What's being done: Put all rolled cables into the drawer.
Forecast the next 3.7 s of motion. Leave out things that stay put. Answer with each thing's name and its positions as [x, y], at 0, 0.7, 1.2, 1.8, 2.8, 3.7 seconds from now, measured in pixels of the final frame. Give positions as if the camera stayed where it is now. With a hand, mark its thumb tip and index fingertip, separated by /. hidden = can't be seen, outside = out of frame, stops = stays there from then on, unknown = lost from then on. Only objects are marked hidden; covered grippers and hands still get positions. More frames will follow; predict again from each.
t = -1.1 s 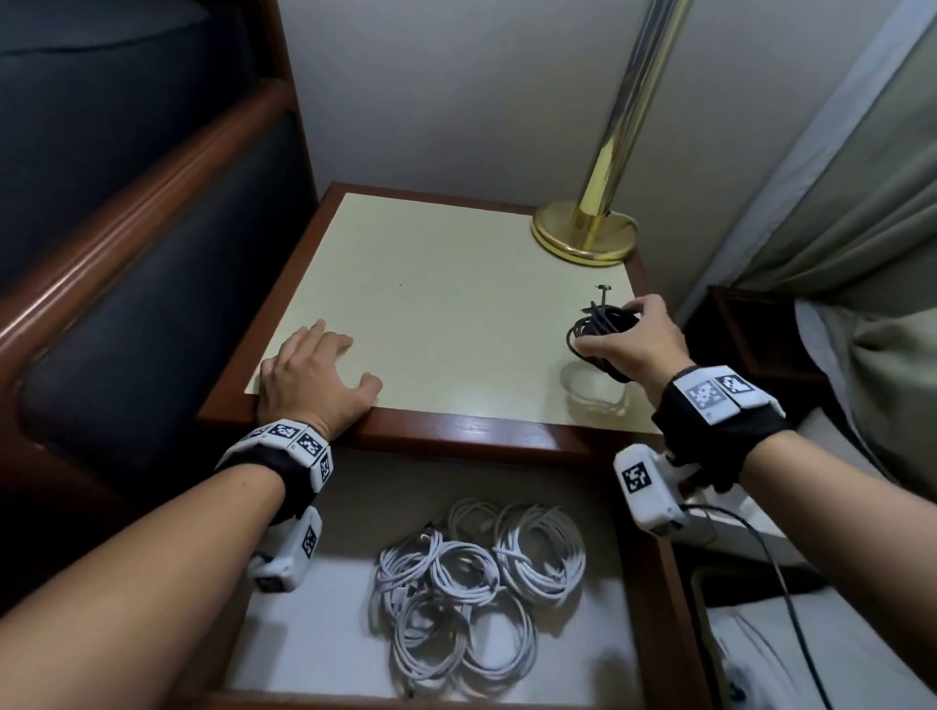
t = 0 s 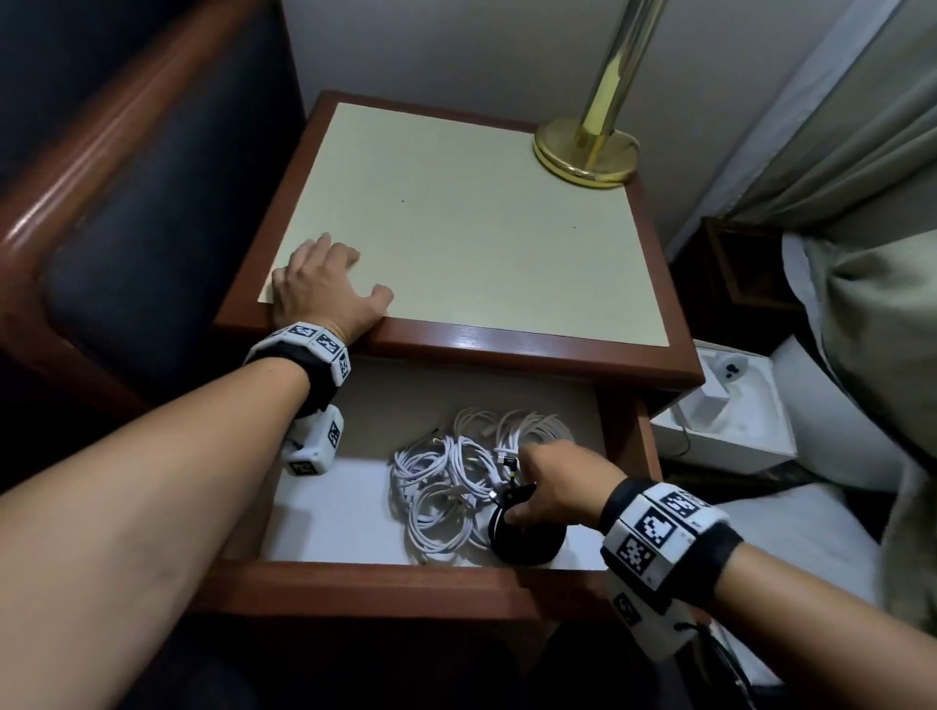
coiled black cable: [526, 530] [551, 582] [551, 582] [551, 582] [551, 582] hidden
wooden nightstand drawer: [439, 501] [474, 485] [465, 468] [459, 446] [467, 422] [463, 403]
left hand: [377, 288]/[355, 260] [411, 404]/[386, 352] [403, 605]/[413, 543] [409, 549]/[403, 495] [408, 479]/[402, 446] [409, 406]/[421, 313]
right hand: [504, 514]/[527, 476] [449, 643]/[470, 559] [484, 609]/[470, 552] [471, 551]/[466, 508] [535, 478]/[529, 447] [528, 412]/[527, 339]

